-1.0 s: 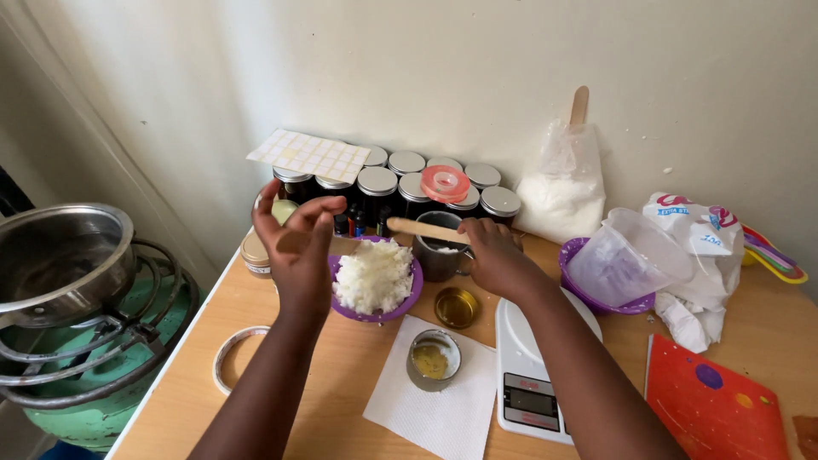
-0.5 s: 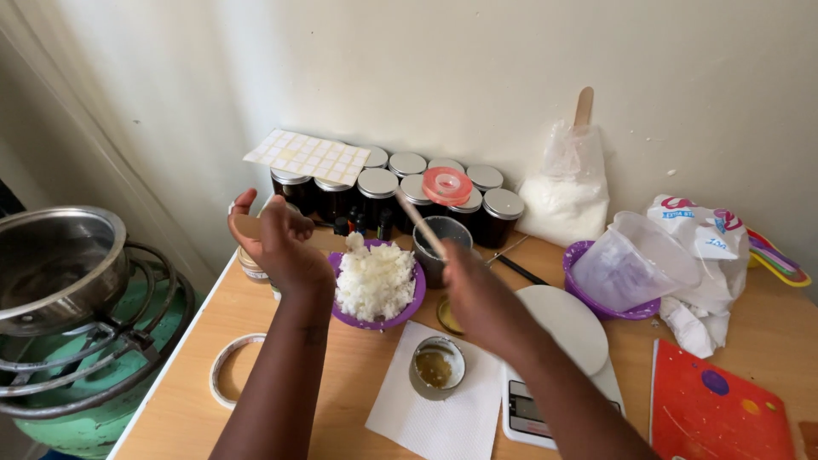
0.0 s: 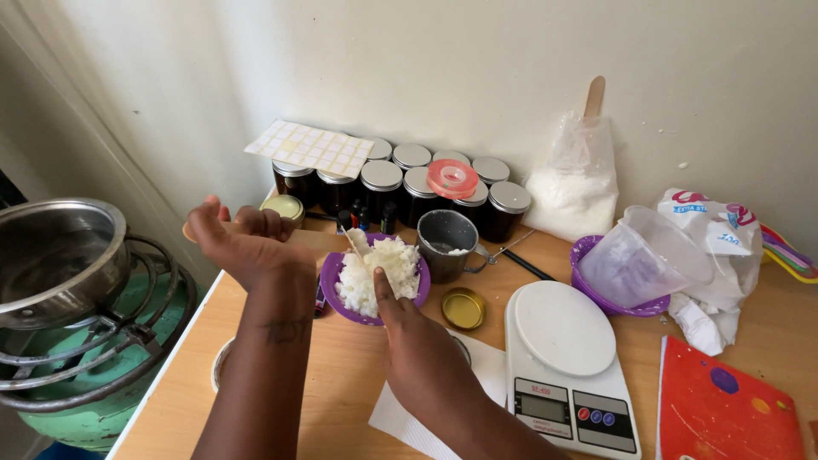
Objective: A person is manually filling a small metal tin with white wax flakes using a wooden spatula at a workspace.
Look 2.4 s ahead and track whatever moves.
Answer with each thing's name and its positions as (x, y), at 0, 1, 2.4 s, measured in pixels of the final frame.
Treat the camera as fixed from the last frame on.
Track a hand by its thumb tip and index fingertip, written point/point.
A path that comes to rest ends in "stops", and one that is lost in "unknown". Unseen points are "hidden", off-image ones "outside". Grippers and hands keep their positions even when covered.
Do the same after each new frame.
wooden spatula stick: (284, 238) (297, 246) (302, 244)
wooden spatula stick: (368, 266) (353, 274) (377, 265)
left hand: (222, 206)/(225, 219) (242, 205)/(255, 233) (239, 183)/(254, 199)
right hand: (401, 345)/(378, 268) (392, 363)/(363, 282) (405, 336)/(389, 266)

